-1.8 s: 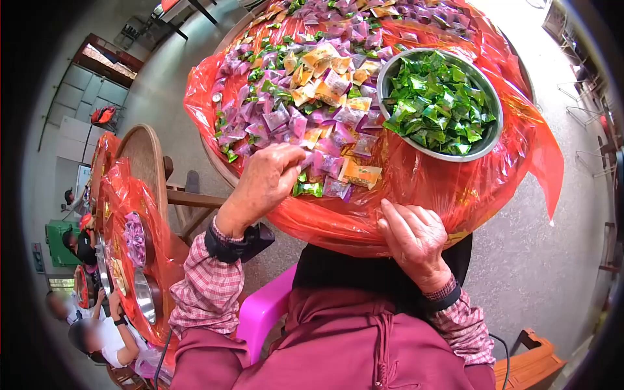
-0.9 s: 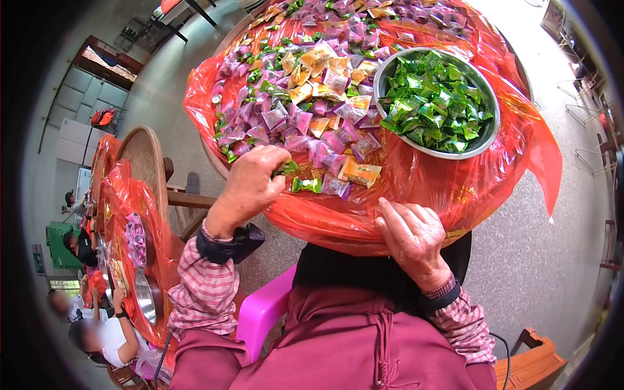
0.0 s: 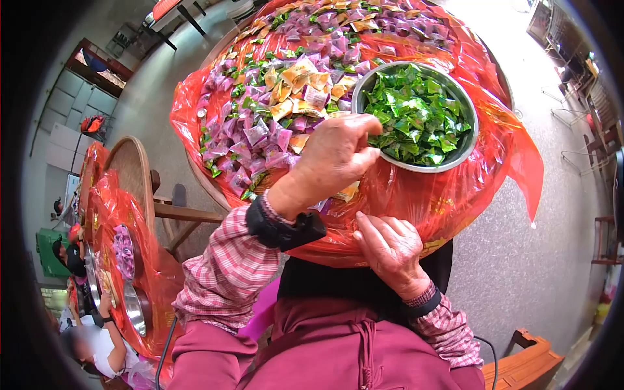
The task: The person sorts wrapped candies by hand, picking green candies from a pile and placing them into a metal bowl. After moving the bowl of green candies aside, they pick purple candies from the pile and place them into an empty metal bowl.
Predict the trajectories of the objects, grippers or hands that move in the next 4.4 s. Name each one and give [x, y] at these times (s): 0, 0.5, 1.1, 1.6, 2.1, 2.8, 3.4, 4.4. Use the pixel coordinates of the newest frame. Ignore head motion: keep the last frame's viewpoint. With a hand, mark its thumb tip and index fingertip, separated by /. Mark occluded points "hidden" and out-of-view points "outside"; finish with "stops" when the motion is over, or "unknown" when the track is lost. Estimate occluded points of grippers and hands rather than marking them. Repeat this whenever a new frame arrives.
green wrapped candy: [285, 201] [285, 201] [285, 201] [286, 193] [407, 97] hidden hidden hidden
green wrapped candy: hidden hidden [257, 202] hidden hidden [258, 201] [314, 132] hidden
left hand: [375, 148]/[375, 132] [404, 117]/[415, 97] [279, 170]/[282, 157] [279, 200]/[277, 187] [391, 108]/[384, 97] [248, 200]/[254, 189] [314, 146]/[308, 141] [287, 121]/[278, 105]

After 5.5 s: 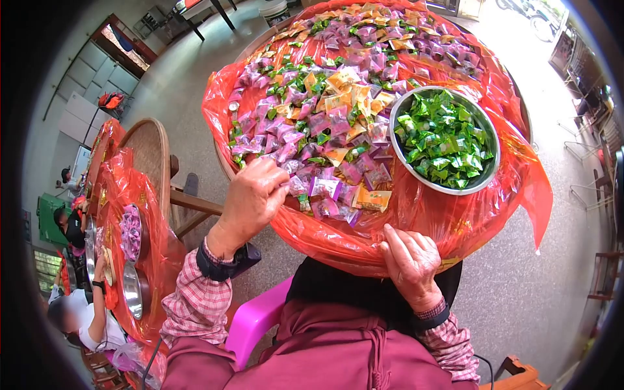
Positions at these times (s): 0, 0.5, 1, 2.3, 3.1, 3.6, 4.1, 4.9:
green wrapped candy: [318, 161] [318, 161] [318, 161] hidden hidden [340, 126] [406, 108] hidden
left hand: [286, 190]/[284, 182] [302, 205]/[292, 198] [285, 196]/[287, 195] [347, 150]/[343, 145] [351, 117]/[349, 105] [339, 134]/[334, 128] [390, 97]/[391, 90] [314, 139]/[318, 128]
right hand: [383, 243]/[389, 226] [383, 243]/[389, 227] [384, 243]/[389, 227] [405, 237]/[410, 214] [399, 229]/[404, 209] stops

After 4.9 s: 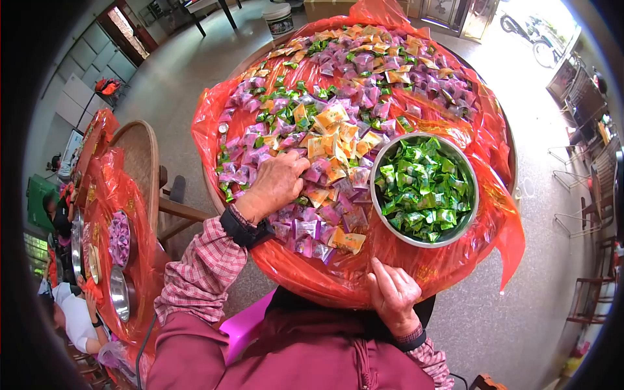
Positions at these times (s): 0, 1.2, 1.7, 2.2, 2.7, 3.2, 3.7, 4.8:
green wrapped candy: [302, 201] [302, 201] [303, 201] [304, 202] [389, 177] hidden hidden hidden
left hand: [298, 179]/[302, 168] [309, 152]/[309, 153] [375, 174]/[377, 167] [297, 203]/[298, 195] [372, 184]/[374, 177] [284, 169]/[285, 160] [278, 188]/[275, 178] [272, 178]/[271, 170]

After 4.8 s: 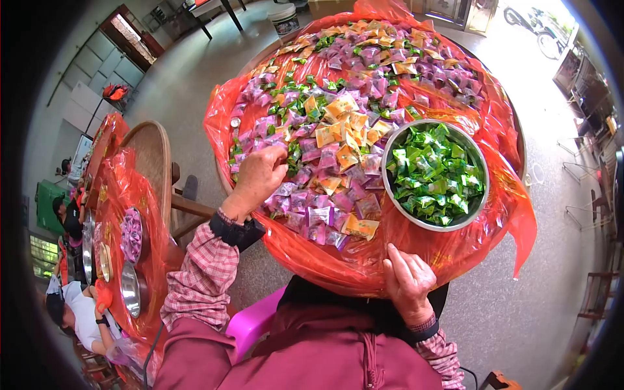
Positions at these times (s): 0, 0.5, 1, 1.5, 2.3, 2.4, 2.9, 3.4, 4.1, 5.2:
green wrapped candy: [293, 153] [300, 156] [329, 164] [336, 172] hidden hidden hidden hidden hidden hidden
left hand: [285, 166]/[283, 159] [298, 163]/[294, 150] [329, 173]/[336, 160] [338, 183]/[342, 168] [364, 198]/[363, 190] [361, 190]/[362, 186] [401, 148]/[404, 142] [316, 190]/[311, 183] [316, 166]/[316, 166] [294, 174]/[293, 170]

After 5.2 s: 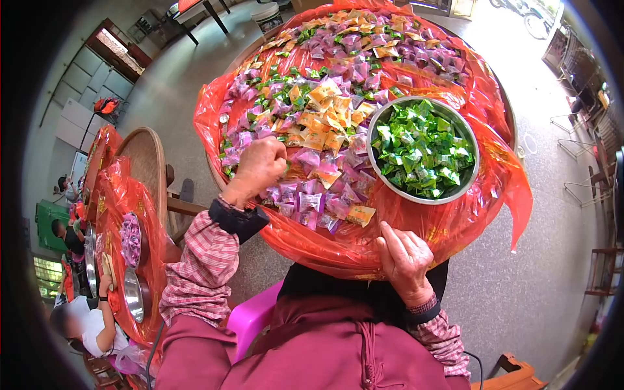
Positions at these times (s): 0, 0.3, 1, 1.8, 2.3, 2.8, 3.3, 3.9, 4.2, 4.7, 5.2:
green wrapped candy: [286, 165] [341, 137] hidden hidden hidden hidden hidden hidden hidden hidden hidden
green wrapped candy: hidden hidden hidden hidden hidden hidden hidden [311, 174] [314, 173] [361, 124] hidden
left hand: [281, 161]/[281, 157] [332, 125]/[337, 126] [279, 142]/[280, 135] [404, 132]/[406, 132] [379, 122]/[379, 114] [303, 97]/[299, 90] [323, 152]/[323, 143] [295, 189]/[293, 181] [315, 178]/[311, 166] [353, 133]/[351, 133] [339, 160]/[341, 140]

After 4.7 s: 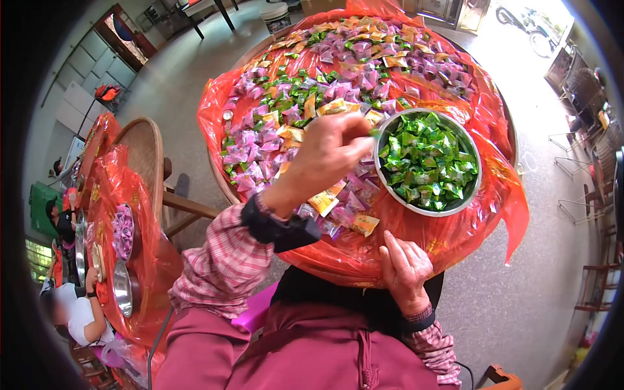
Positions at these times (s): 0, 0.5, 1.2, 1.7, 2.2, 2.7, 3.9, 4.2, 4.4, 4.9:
orange wrapped candy: hidden hidden [340, 148] [349, 161] [369, 205] [369, 205] [369, 205] [369, 205] [369, 205] hidden
left hand: [365, 141]/[363, 141] [345, 166]/[349, 146] [335, 155]/[333, 139] [340, 185]/[341, 180] [348, 187]/[354, 180] [322, 158]/[322, 146] [328, 149]/[326, 138] [321, 140]/[316, 137] [339, 136]/[333, 135] [414, 209]/[412, 205]

